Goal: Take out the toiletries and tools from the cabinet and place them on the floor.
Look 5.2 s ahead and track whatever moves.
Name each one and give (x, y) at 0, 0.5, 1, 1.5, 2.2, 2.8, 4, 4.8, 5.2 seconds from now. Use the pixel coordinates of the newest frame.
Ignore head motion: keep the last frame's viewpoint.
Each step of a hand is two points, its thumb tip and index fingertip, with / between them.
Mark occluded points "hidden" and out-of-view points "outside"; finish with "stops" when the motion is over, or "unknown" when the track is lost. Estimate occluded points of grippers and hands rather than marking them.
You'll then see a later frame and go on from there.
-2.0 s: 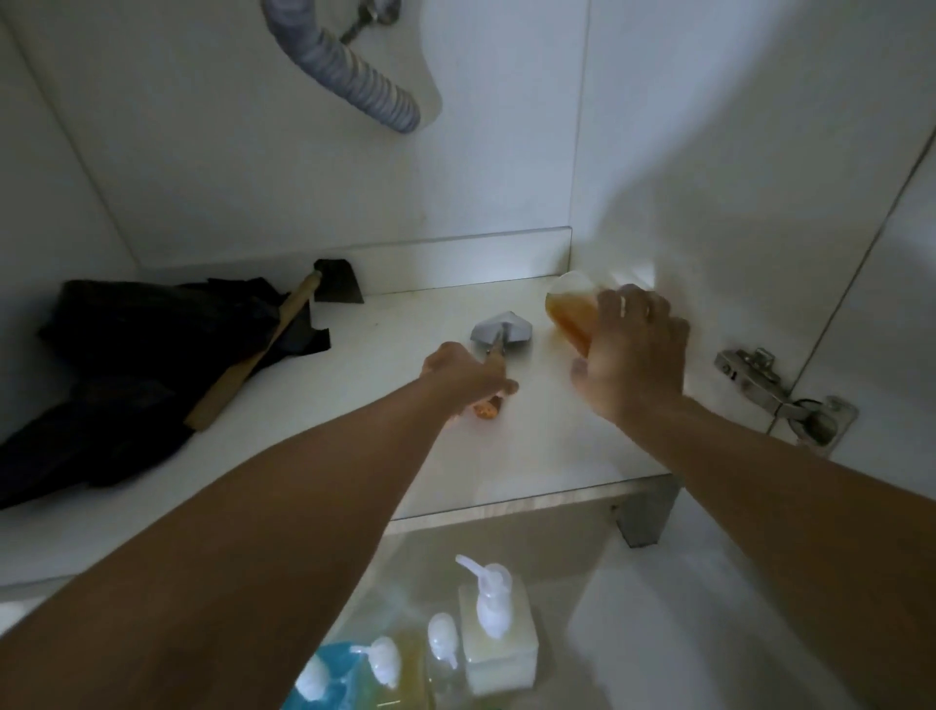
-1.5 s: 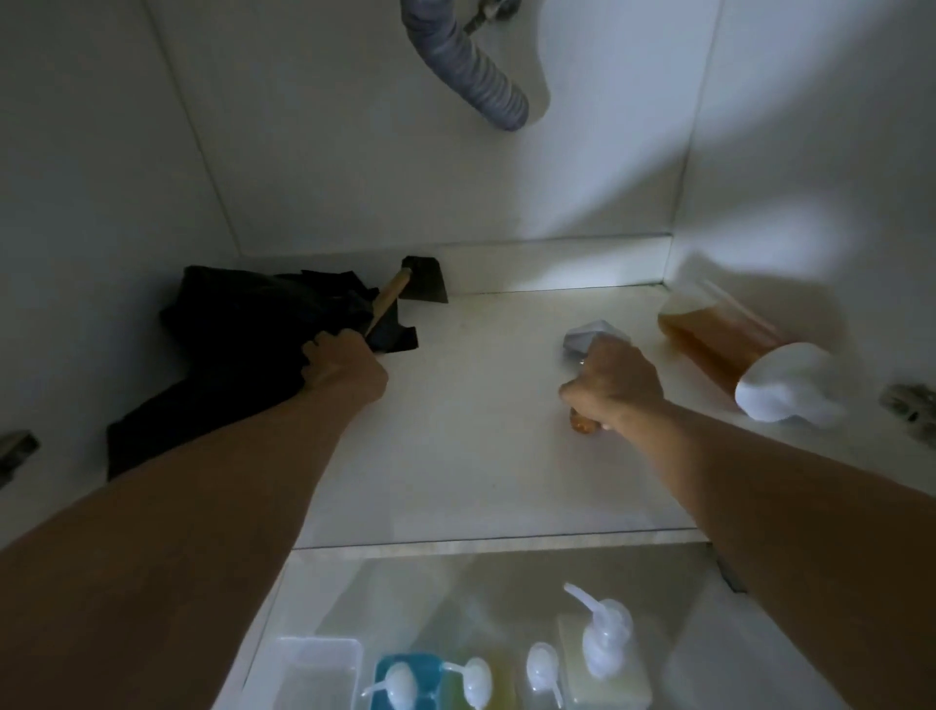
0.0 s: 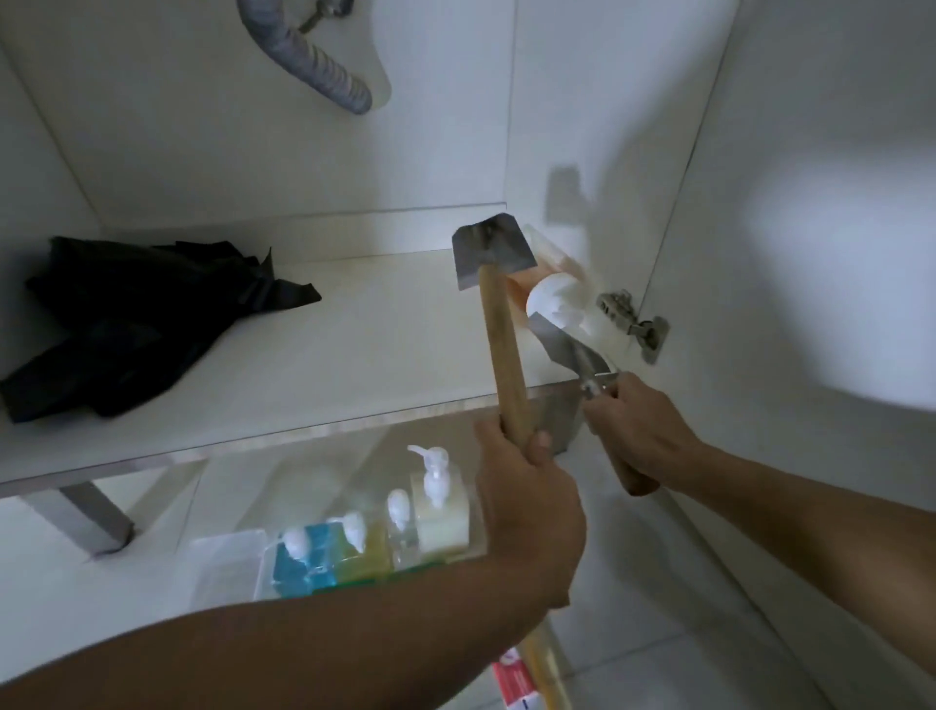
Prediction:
small trowel with wooden handle: (597, 389) (615, 453) (570, 443) (394, 491) outside outside (93, 706) stops
small hoe with long wooden handle: (510, 388) (534, 523) (495, 501) (247, 644) outside outside outside stops
left hand: (533, 426)/(529, 426) (575, 576)/(553, 559) (520, 518)/(513, 525) (278, 592)/(288, 603) outside outside (191, 463)/(186, 470) (473, 312)/(472, 308) (520, 320)/(526, 315)
right hand: (587, 401)/(600, 404) (610, 474)/(627, 478) (552, 471)/(576, 463) (363, 552)/(395, 540) outside outside (199, 502)/(241, 483) (578, 274)/(579, 272) (562, 291)/(559, 284)

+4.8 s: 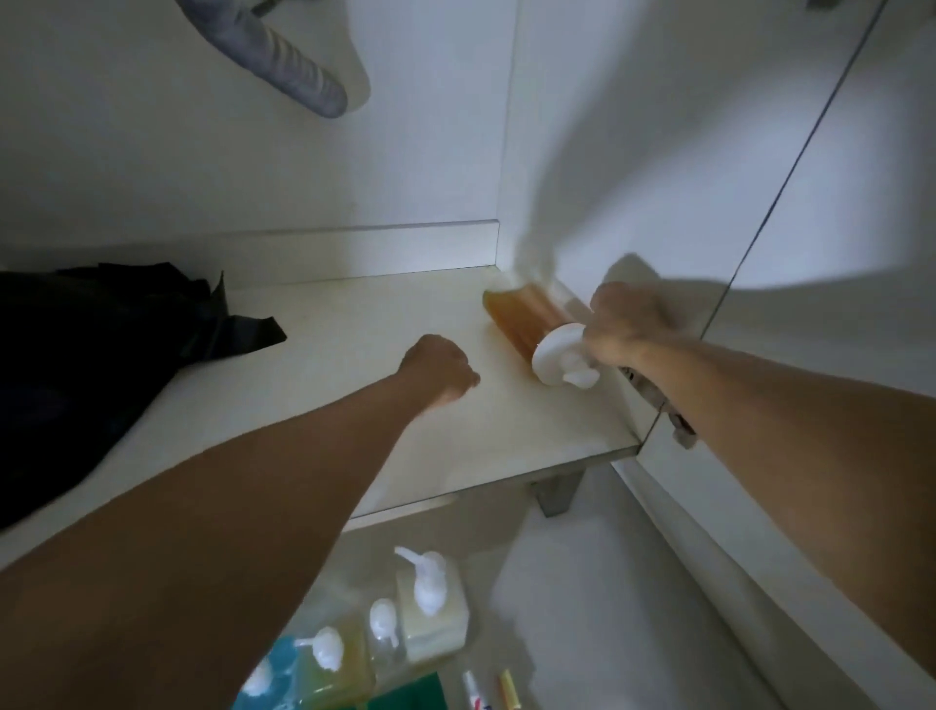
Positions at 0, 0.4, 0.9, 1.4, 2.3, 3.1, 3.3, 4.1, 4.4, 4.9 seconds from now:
large pump bottle of amber liquid: (538, 325) (534, 324) (522, 302) (514, 286) (514, 309) (707, 559) (658, 614) (623, 653) (621, 667) (621, 667)
left hand: (474, 375)/(473, 372) (526, 379)/(530, 369) (484, 323)/(495, 292) (514, 255)/(485, 257) (487, 250)/(488, 274) (676, 450)/(678, 477) (633, 524)/(632, 532) (557, 569)/(548, 582) (476, 574)/(462, 581) (63, 539)/outside
right hand: (599, 333)/(598, 329) (574, 344)/(569, 333) (554, 257)/(549, 272) (532, 243)/(531, 240) (549, 244)/(539, 262) (773, 486)/(755, 474) (707, 561)/(695, 554) (657, 588)/(649, 584) (648, 505)/(626, 493) (288, 415)/(299, 401)

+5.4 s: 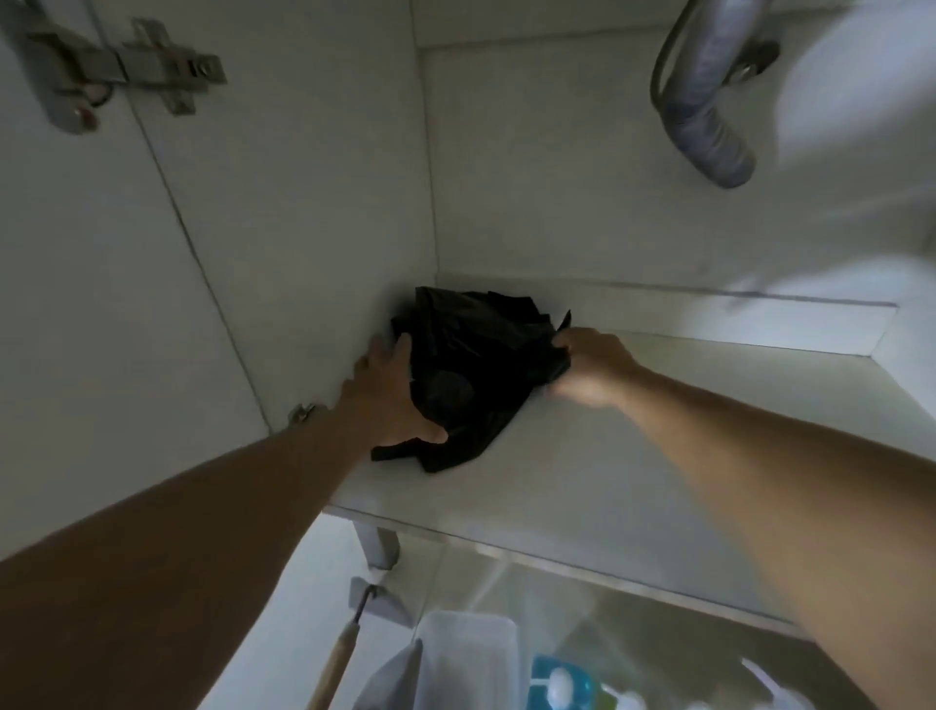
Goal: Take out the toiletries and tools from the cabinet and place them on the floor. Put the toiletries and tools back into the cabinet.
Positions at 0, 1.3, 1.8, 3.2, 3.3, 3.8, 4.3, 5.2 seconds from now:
black plastic bag: (471, 369) (471, 366) (428, 361) outside outside outside outside outside
left hand: (448, 437)/(402, 331) (433, 382)/(443, 377) (359, 402)/(390, 381) unknown
right hand: (537, 390)/(551, 359) (498, 372)/(482, 364) (475, 383)/(464, 370) outside outside outside unknown

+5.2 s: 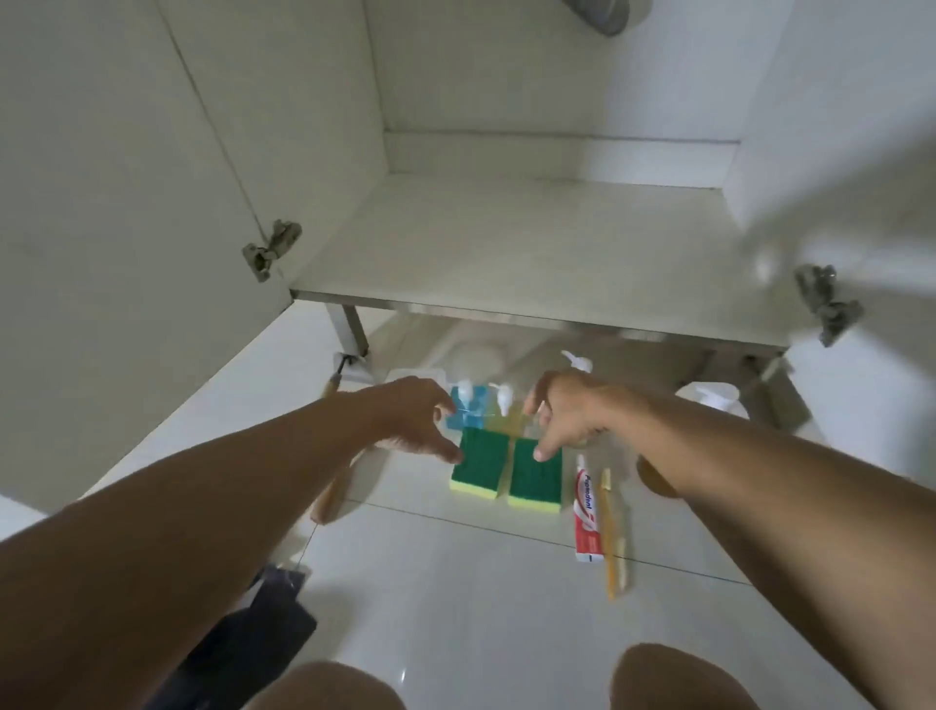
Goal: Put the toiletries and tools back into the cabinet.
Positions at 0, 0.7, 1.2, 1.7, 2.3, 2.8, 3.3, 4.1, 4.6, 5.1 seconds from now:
large pump bottle of amber liquid: (684, 436) (684, 436) (688, 435) (718, 301) (720, 182) (697, 134) (710, 151) stops
left hand: (466, 457)/(456, 408) (626, 425)/(630, 376) (674, 440)/(682, 410) (705, 294)/(709, 270) (715, 150)/(721, 129) unknown
right hand: (534, 461)/(530, 417) (732, 469)/(748, 443) (698, 442)/(711, 393) (735, 307)/(756, 249) (741, 150)/(765, 126) (711, 109)/(722, 103) (721, 133)/(744, 106) (758, 107)/(751, 111) (726, 130)/(742, 115) (666, 173)/(672, 168)

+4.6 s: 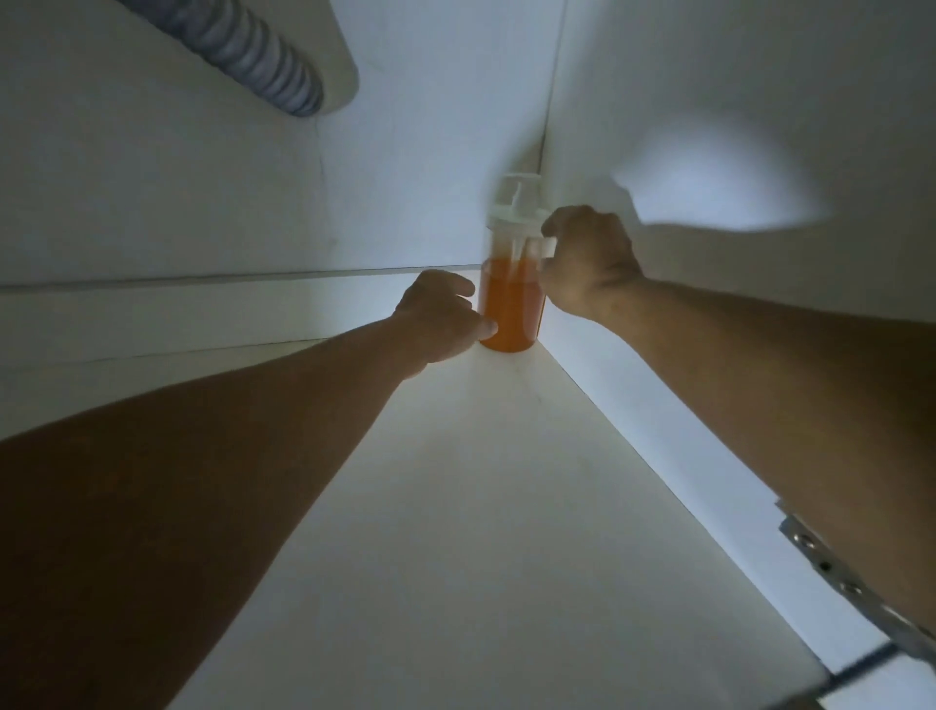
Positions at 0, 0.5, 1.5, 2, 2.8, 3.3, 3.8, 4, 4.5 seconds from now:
square pump bottle of cream liquid: outside outside outside outside outside outside (655, 480) (600, 417) (551, 352)
small clear pump bottle: outside outside outside outside outside outside (494, 598) (481, 510) (488, 402)
left hand: (498, 327)/(472, 290) (432, 522)/(396, 427) outside outside outside outside (525, 610)/(485, 544) (506, 508)/(485, 463) (500, 399)/(489, 356)
right hand: (537, 257)/(548, 234) (526, 408)/(526, 381) outside outside outside outside (677, 526)/(648, 413) (607, 442)/(593, 362) (548, 362)/(546, 285)

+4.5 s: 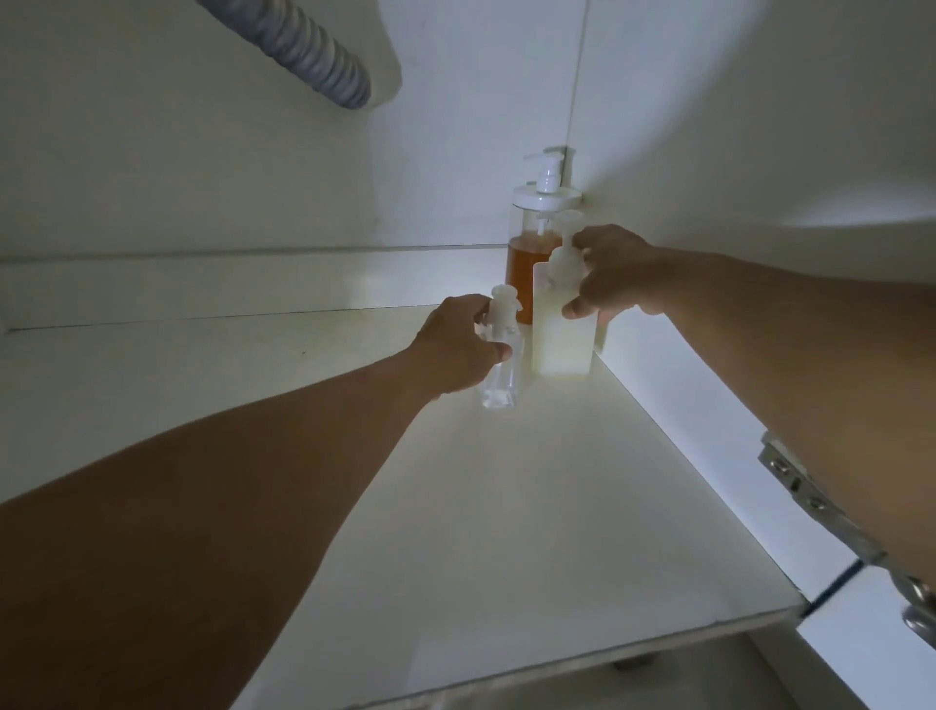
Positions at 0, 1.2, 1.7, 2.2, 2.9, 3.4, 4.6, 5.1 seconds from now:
square pump bottle of cream liquid: (565, 315) (569, 286) (553, 288) stops
small clear pump bottle: (500, 354) (536, 332) (571, 324) (591, 322) (590, 320) (585, 316) stops
left hand: (510, 349)/(503, 314) (539, 337)/(530, 289) (573, 329)/(544, 332) (585, 333)/(566, 324) (567, 399)/(576, 389) (568, 385)/(558, 328) (367, 571)/(357, 540) outside
right hand: (558, 320)/(561, 252) (603, 259)/(588, 264) unknown

